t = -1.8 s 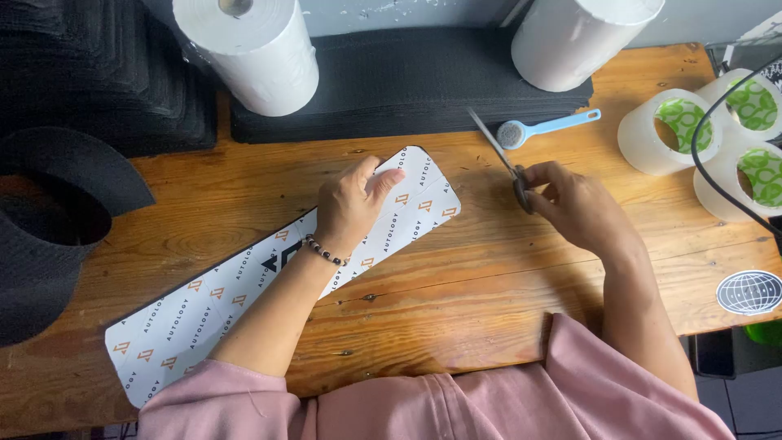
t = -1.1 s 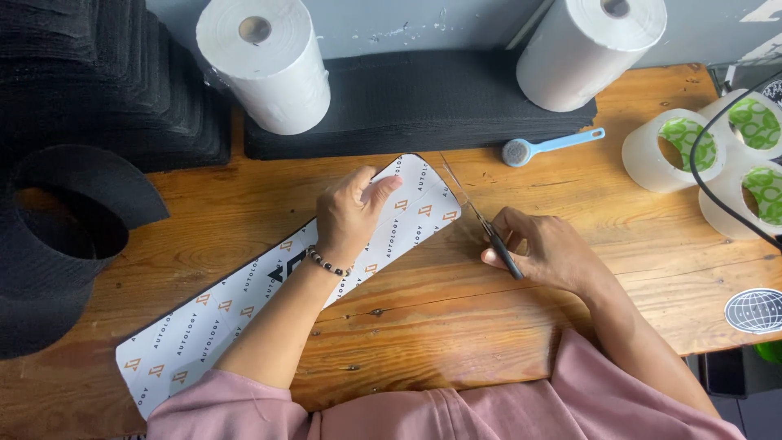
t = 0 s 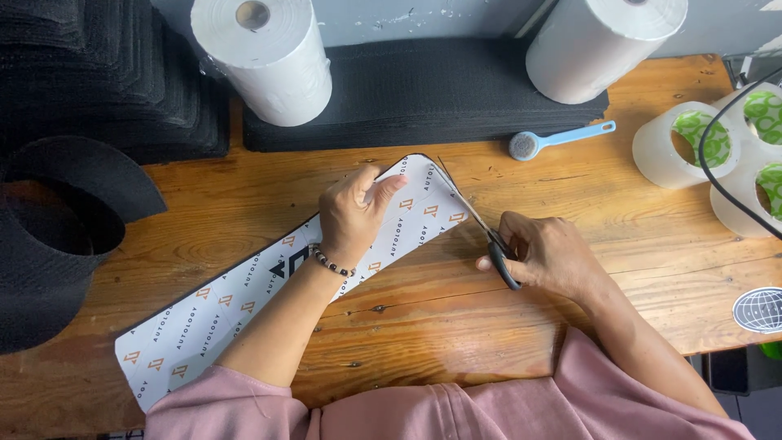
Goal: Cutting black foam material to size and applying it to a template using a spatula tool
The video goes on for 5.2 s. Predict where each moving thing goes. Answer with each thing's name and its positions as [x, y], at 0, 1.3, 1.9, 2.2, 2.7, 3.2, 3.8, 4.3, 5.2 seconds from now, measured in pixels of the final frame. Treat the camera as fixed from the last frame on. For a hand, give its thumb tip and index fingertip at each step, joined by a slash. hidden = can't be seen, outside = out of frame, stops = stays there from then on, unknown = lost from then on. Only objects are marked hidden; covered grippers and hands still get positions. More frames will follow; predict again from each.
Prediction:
left hand: [403, 173]/[382, 188] [404, 180]/[387, 190] [403, 178]/[380, 197] [408, 184]/[389, 195] [404, 183]/[385, 196] [410, 185]/[391, 198] [414, 189]/[395, 200] stops

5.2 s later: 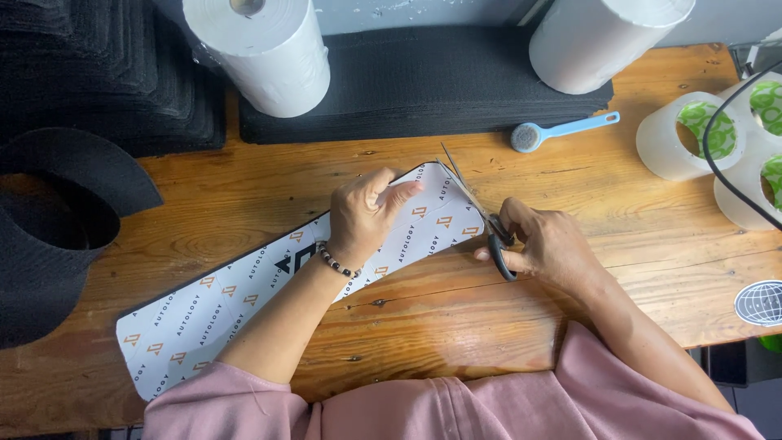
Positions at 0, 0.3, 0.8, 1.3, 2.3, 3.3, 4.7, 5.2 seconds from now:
left hand: [417, 181]/[397, 196] [417, 183]/[400, 195] [418, 184]/[397, 199] [419, 186]/[396, 200] [420, 184]/[402, 194] [421, 183]/[401, 195] [431, 198]/[417, 199] [429, 197]/[417, 198]

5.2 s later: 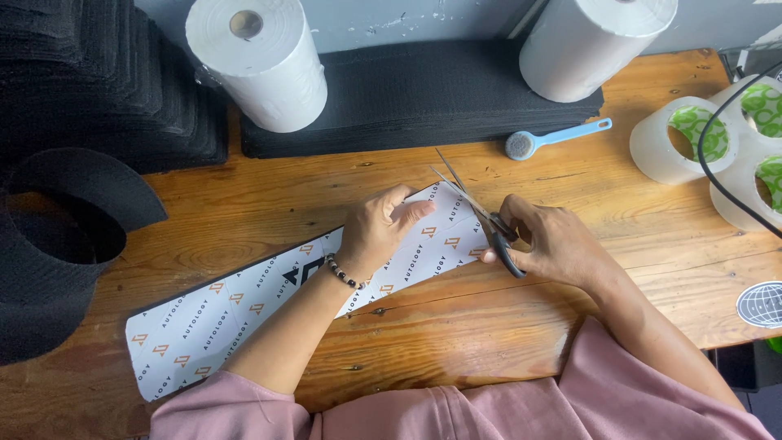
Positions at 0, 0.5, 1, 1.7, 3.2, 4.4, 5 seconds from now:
left hand: [427, 207]/[415, 208] [428, 205]/[415, 205] [417, 196]/[403, 199] [414, 194]/[400, 196] stops

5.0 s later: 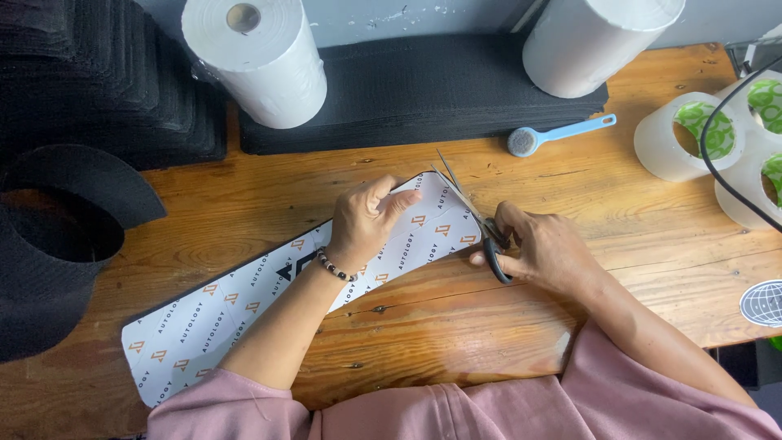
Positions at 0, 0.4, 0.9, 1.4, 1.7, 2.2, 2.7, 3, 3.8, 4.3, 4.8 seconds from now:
left hand: [410, 191]/[402, 198] [413, 193]/[404, 198] [411, 193]/[403, 197] [416, 195]/[407, 199] [416, 194]/[408, 196] [420, 200]/[411, 201] stops

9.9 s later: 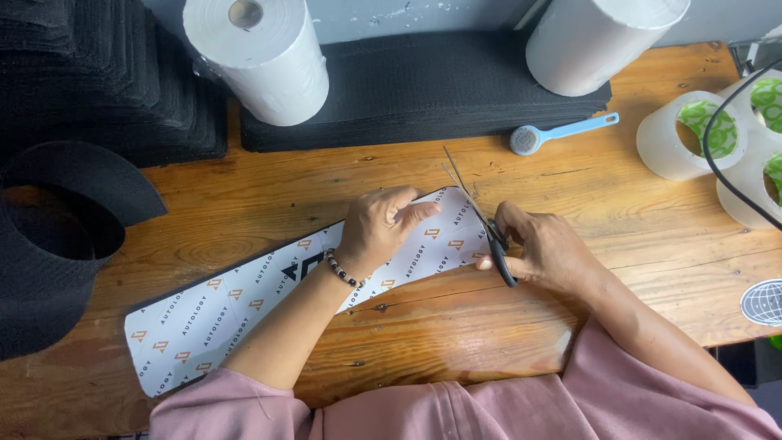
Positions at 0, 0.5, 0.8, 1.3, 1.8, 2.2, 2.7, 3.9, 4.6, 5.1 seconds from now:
black-handled scissors: [486, 226] [485, 226] [484, 224] [486, 220] [486, 220] [488, 220] [490, 220] [575, 177] [581, 181] hidden
black foam strip: [298, 240] [298, 239] [298, 239] [300, 239] [300, 239] [301, 241] [304, 242] [306, 242] [380, 253] [404, 189]
left hand: [433, 204]/[418, 211] [432, 204]/[418, 207] [429, 203]/[418, 207] [439, 206]/[416, 220] [435, 205]/[418, 215] [440, 207]/[421, 216] [443, 209]/[420, 222] [432, 209]/[428, 191] [420, 187]/[415, 177] [447, 206]/[449, 189]
right hand: [477, 265]/[505, 240] [477, 265]/[506, 240] [477, 262]/[508, 240] [482, 262]/[507, 235] [483, 259]/[512, 237] [481, 259]/[508, 236] [484, 252]/[512, 236] [604, 209]/[611, 166] [505, 205]/[493, 223] [575, 148]/[559, 150]

